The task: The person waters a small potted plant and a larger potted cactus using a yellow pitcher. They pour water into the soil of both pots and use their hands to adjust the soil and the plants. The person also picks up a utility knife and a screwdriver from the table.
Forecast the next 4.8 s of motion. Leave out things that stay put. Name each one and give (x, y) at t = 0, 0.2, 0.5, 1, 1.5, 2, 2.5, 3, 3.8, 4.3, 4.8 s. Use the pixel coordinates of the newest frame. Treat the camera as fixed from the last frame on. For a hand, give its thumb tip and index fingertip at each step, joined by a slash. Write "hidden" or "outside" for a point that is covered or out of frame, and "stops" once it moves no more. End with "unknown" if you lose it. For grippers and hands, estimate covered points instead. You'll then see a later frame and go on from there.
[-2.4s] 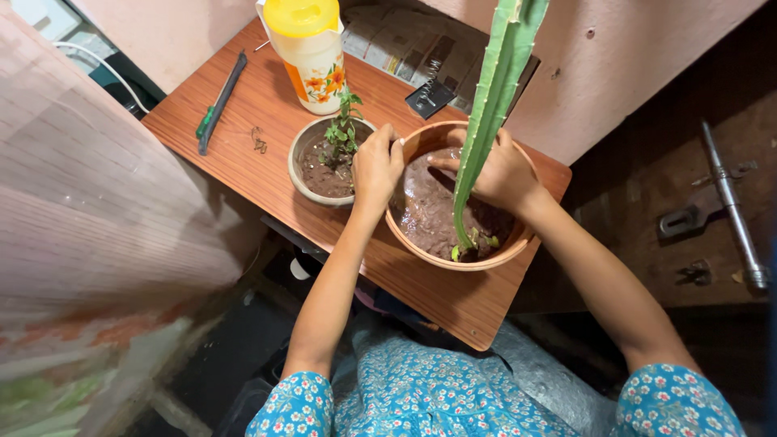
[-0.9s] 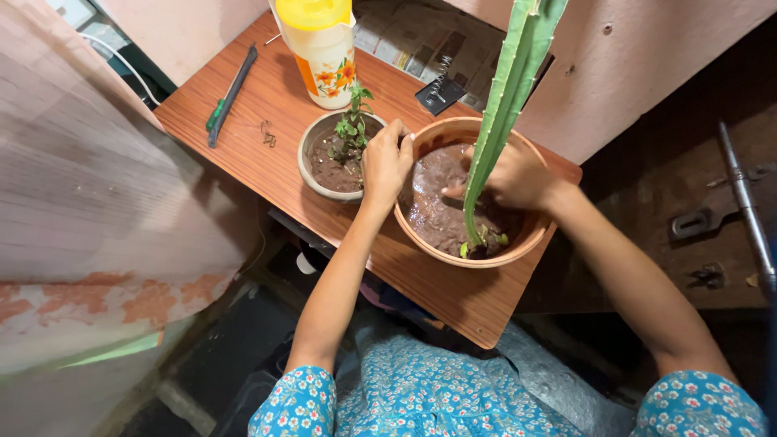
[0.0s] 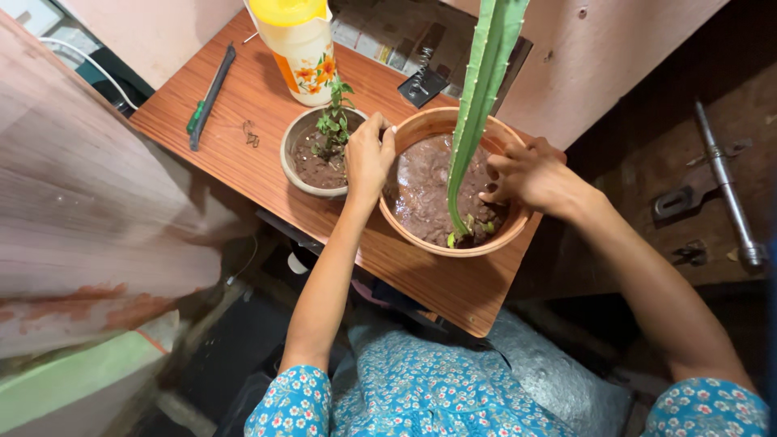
left hand: (389, 128)/(383, 131) (390, 129)/(382, 133) (389, 129)/(382, 133) (389, 128)/(382, 132) (389, 127)/(382, 132) (389, 127)/(382, 131) (389, 128)/(382, 134) (390, 128)/(383, 133) (336, 90)/(331, 91) (294, 108)/(293, 106) (298, 115)/(300, 112)
right hand: (506, 202)/(490, 200) (502, 200)/(489, 193) (498, 198)/(485, 189) (499, 185)/(479, 184) (500, 193)/(504, 186) (505, 183)/(466, 192) (503, 190)/(460, 197) (485, 176)/(476, 166) (470, 130)/(461, 102) (326, 169)/(297, 145) (303, 155)/(285, 137)

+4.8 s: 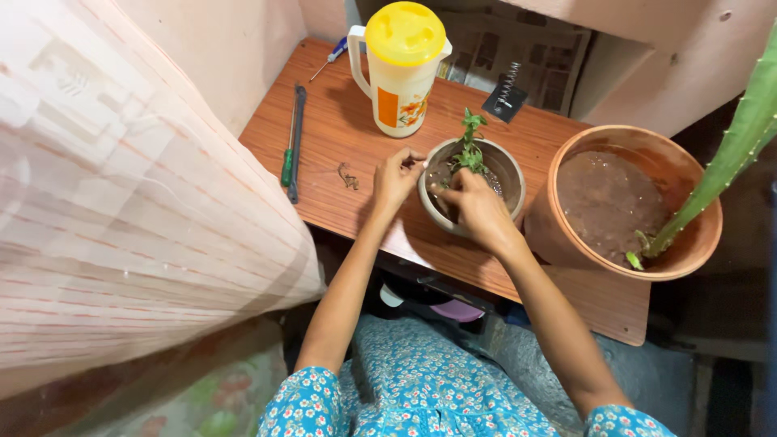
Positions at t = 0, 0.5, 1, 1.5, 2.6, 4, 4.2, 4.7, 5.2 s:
pitcher with yellow lid: (403, 68) (403, 68) (403, 68) (403, 68) (412, 143) (405, 150) (407, 147) (393, 107) (377, 99)
left hand: (422, 163)/(421, 159) (397, 131)/(406, 144) (334, 43)/(325, 41) (358, 20)/(357, 50) (430, 77)/(391, 102) (436, 102)/(406, 111) (425, 95)/(396, 109) (365, 55)/(352, 86) (336, 52)/(341, 73)
right hand: (456, 207)/(433, 191) (458, 167)/(453, 158) (462, 93)/(457, 80) (470, 96)/(463, 97) (470, 196)/(466, 197) (452, 195)/(451, 194) (454, 195)/(453, 193) (462, 217)/(458, 206) (458, 213)/(440, 203)

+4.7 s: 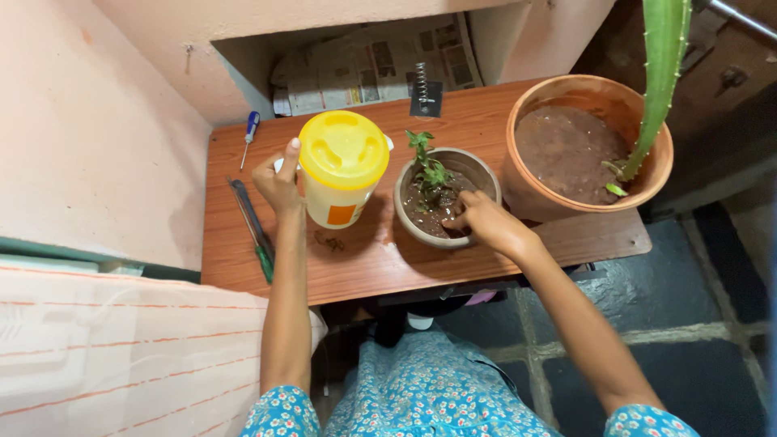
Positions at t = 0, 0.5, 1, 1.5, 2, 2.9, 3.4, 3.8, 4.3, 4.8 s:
pitcher with yellow lid: (340, 168) (318, 165) stops
left hand: (292, 140)/(294, 172) (259, 148)/(274, 163) (314, 195)/(305, 197) (404, 180)/(397, 167) stops
right hand: (458, 230)/(448, 222) (454, 230)/(432, 228) (455, 228)/(430, 223) (455, 225)/(428, 226) (444, 226)/(418, 231) (502, 209)/(476, 200) (474, 224)/(461, 221) (468, 225)/(473, 221) (475, 222)/(477, 215) (494, 206)/(479, 193)

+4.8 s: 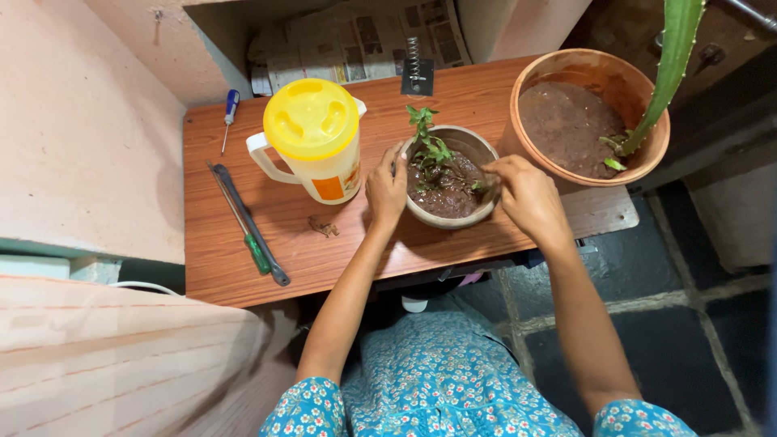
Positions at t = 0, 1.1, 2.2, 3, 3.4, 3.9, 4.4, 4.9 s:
left hand: (402, 155)/(400, 141) (352, 163)/(343, 149) (255, 136)/(267, 149) stops
right hand: (502, 179)/(487, 165) (479, 169)/(482, 168) (446, 180)/(415, 160) (444, 174)/(416, 162) (442, 179)/(411, 170) (455, 175)/(430, 158) (447, 172)/(425, 154) (441, 176)/(417, 156)

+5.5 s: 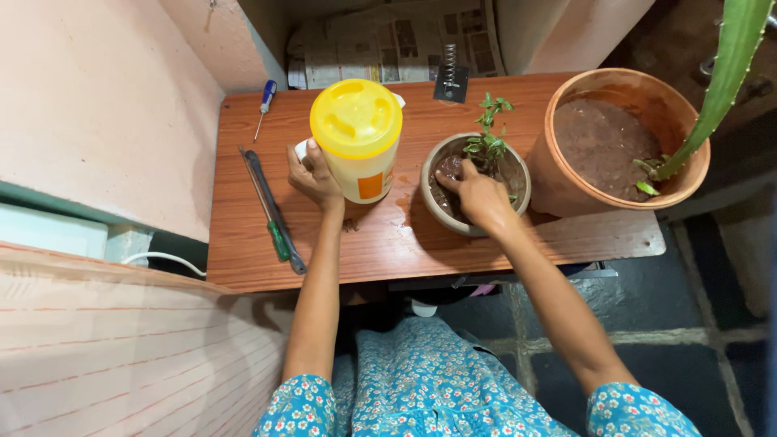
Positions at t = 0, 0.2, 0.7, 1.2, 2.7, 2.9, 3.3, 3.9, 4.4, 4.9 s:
small gray pot with leafy plant: (475, 185) (475, 185) (475, 185) (475, 185) (471, 160) stops
left hand: (309, 140)/(315, 147) (308, 141)/(312, 147) (314, 148)/(317, 151) (328, 169)/(301, 173) (413, 163)/(406, 149) (415, 164)/(409, 151) (413, 162)/(411, 146) (414, 156)/(413, 142) stops
right hand: (466, 186)/(436, 173) (498, 189)/(473, 154) (492, 189)/(465, 173) (484, 187)/(454, 170) (452, 174)/(426, 167) (463, 172)/(432, 165) (462, 177)/(435, 178) (506, 179)/(472, 176) (477, 192)/(472, 192) (478, 191)/(459, 198)

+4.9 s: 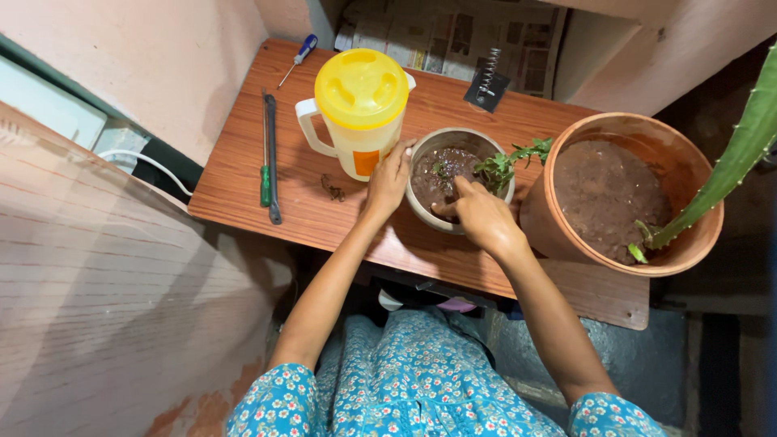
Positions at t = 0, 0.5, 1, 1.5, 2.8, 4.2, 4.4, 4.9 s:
pitcher with yellow lid: (362, 114) (362, 114) (362, 114) (362, 114) (376, 136) (376, 129) (378, 134) (381, 119)
left hand: (405, 150)/(412, 142) (405, 150)/(411, 142) (407, 151)/(412, 143) (368, 147)/(372, 136) (375, 121)/(363, 108) (381, 115)/(367, 100) (394, 128)/(372, 108) (377, 91)/(364, 86)
right hand: (454, 209)/(435, 210) (450, 195)/(426, 182) (455, 192)/(429, 169) (451, 187)/(423, 156) (453, 178)/(448, 178) (448, 178)/(447, 174) (444, 180)/(445, 181) (448, 177)/(447, 182)

